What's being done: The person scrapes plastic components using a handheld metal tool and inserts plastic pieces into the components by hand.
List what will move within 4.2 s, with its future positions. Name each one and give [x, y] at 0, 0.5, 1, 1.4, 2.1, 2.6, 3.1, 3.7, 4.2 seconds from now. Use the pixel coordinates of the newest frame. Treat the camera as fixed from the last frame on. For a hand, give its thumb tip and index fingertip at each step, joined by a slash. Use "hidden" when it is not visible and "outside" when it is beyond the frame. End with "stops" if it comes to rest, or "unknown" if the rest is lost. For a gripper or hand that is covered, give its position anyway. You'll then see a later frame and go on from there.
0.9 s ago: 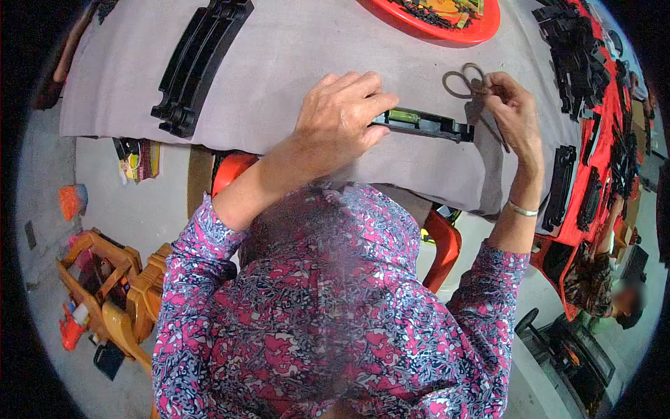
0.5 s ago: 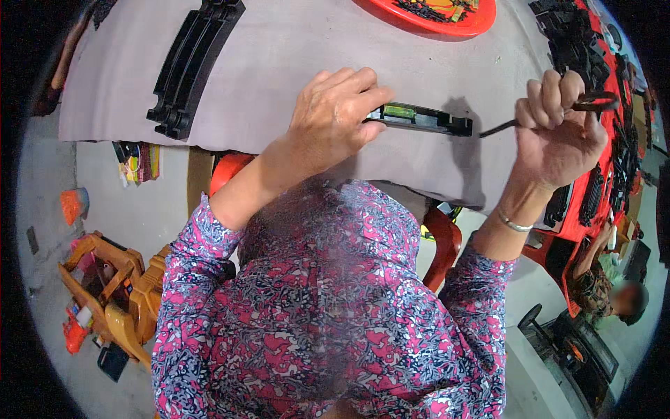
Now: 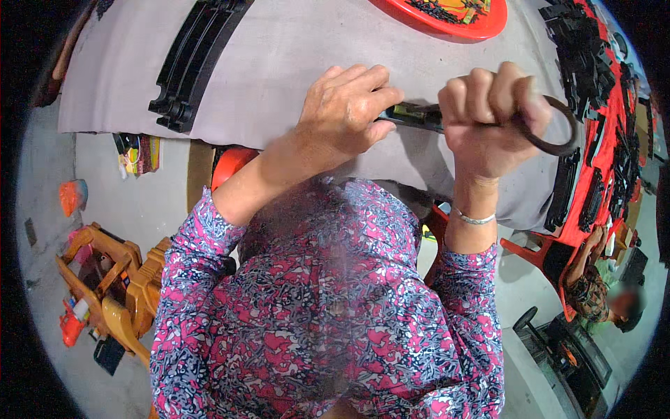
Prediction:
metal scraping tool with ring handle: [497, 118] [515, 127] [531, 120] [501, 95] [512, 115] [480, 112] [531, 98] [501, 93] [501, 93]
left hand: [389, 127]/[399, 97] [388, 125]/[398, 98] [389, 126]/[399, 100] [385, 126]/[397, 94] [381, 123]/[388, 104] [377, 125]/[390, 100] [382, 123]/[396, 93] [397, 133]/[417, 110] [403, 132]/[419, 114]
right hand: [528, 80]/[498, 112] [559, 110]/[528, 135] [575, 111]/[548, 129] [494, 73]/[493, 95] [559, 81]/[528, 117] [503, 73]/[483, 113] [534, 57]/[530, 79] [471, 19]/[470, 17] outside

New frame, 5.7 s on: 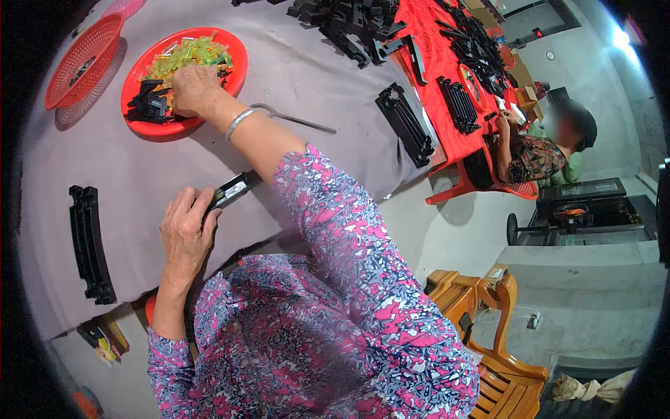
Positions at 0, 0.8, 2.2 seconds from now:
small black plastic insert: hidden [200, 96] [192, 162]
left hand: [214, 211]/[210, 191] [228, 208]/[224, 188] [178, 174]/[177, 156]
right hand: [181, 98]/[183, 89] [203, 96]/[207, 90] [210, 161]/[194, 152]

